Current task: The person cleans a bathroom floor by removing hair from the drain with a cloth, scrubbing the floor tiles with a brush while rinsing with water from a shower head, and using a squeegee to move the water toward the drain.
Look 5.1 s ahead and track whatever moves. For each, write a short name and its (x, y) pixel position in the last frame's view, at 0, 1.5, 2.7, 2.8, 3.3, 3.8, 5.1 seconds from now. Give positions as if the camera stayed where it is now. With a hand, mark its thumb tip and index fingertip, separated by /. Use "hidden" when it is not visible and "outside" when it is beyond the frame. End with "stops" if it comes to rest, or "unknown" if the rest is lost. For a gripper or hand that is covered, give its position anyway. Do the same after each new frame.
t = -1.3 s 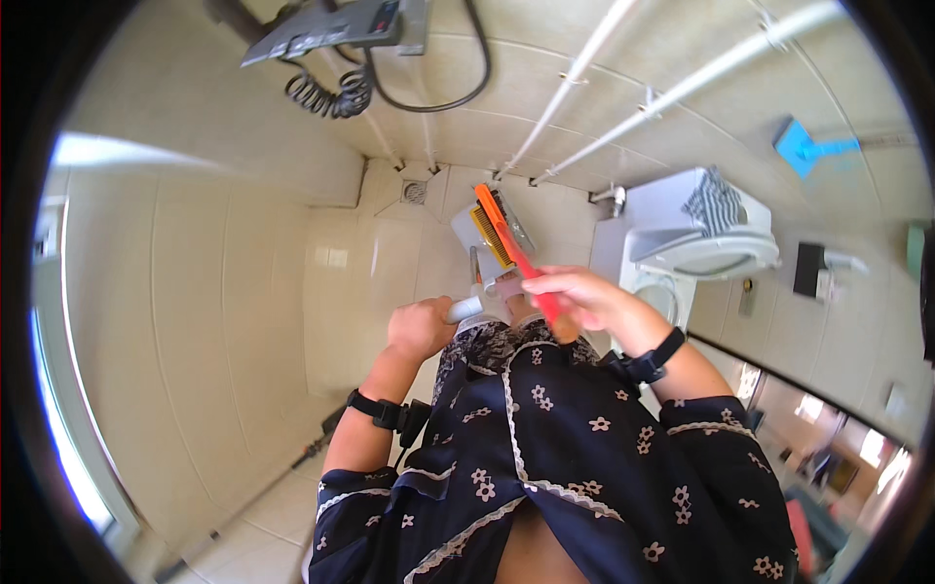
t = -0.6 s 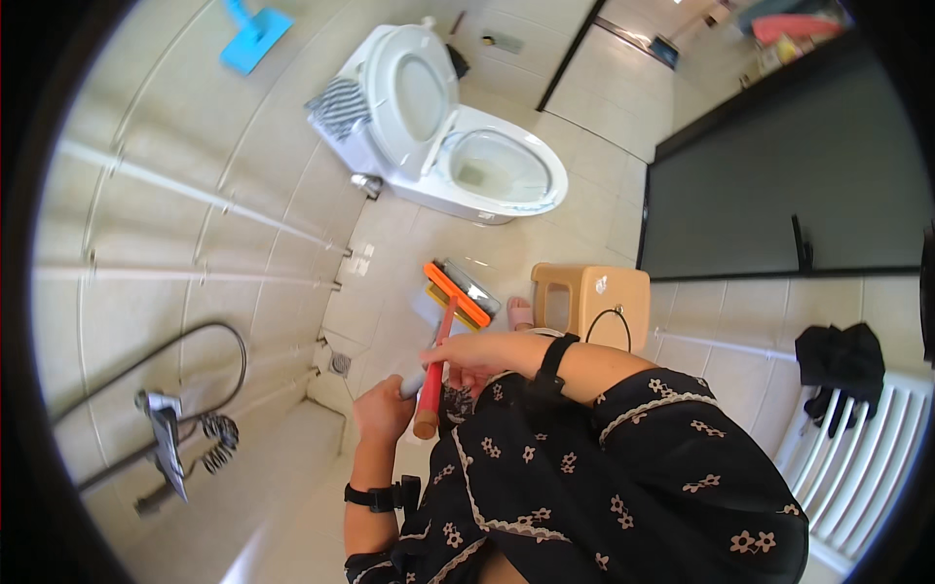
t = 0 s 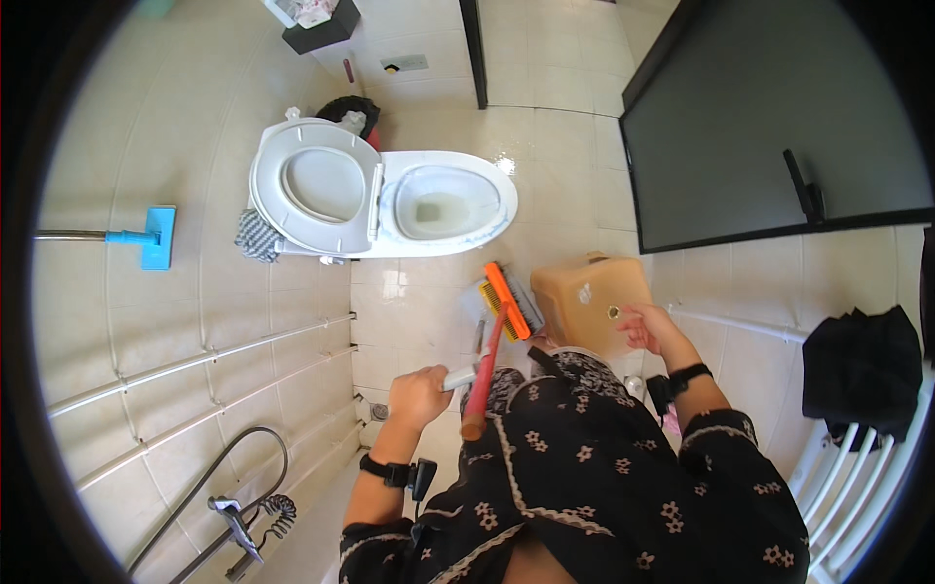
orange broom with red handle: (498, 327) (578, 116) outside outside (633, 8) (640, 25) hidden
gray long-handled dustpan: (489, 308) (561, 112) outside outside (622, 17) (620, 34) hidden
left hand: (445, 385)/(441, 382) (539, 118)/(532, 120) outside outside outside outside/(477, 7) (765, 228)/(764, 236)
right hand: (631, 303)/(624, 310) (677, 237)/(666, 239) outside outside (667, 10)/(666, 8) (681, 29)/(680, 28) (489, 44)/(489, 47)

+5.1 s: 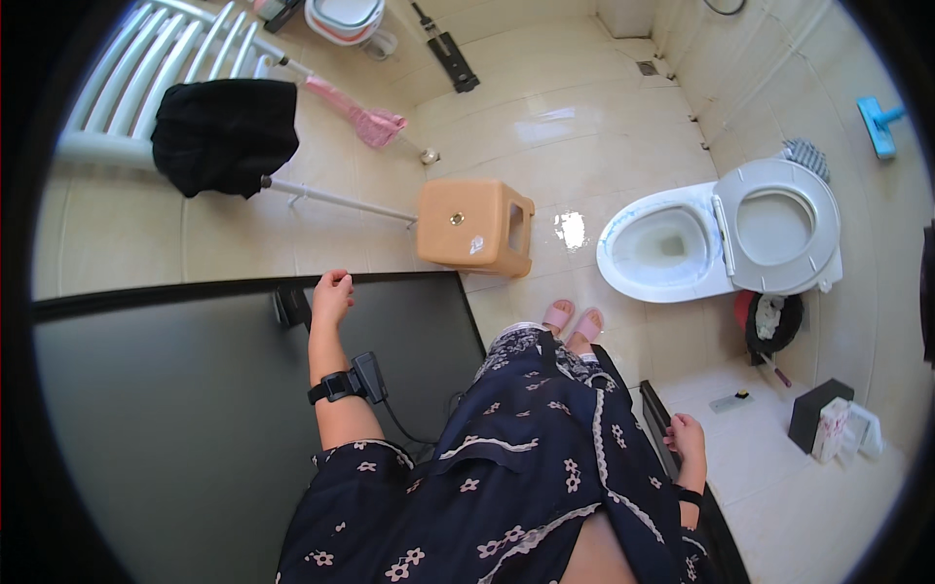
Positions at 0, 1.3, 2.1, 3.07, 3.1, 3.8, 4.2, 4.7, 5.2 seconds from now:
gray and white striped cloth: (806, 158) (806, 158) (806, 158) (806, 158) (806, 158) (800, 175) (803, 158) (691, 60) (670, 25)
left hand: (349, 278)/(347, 275) (359, 219)/(360, 211) (392, 128)/(393, 125) outside outside outside outside (431, 24)/(427, 32) (438, 16)/(434, 23)
right hand: (673, 419)/(671, 418) (652, 234)/(656, 238) (676, 144)/(678, 153) (765, 177)/(774, 182) (771, 178)/(780, 183) (799, 198)/(822, 214) (812, 177)/(825, 179) (704, 65)/(712, 68) (679, 29)/(686, 29)

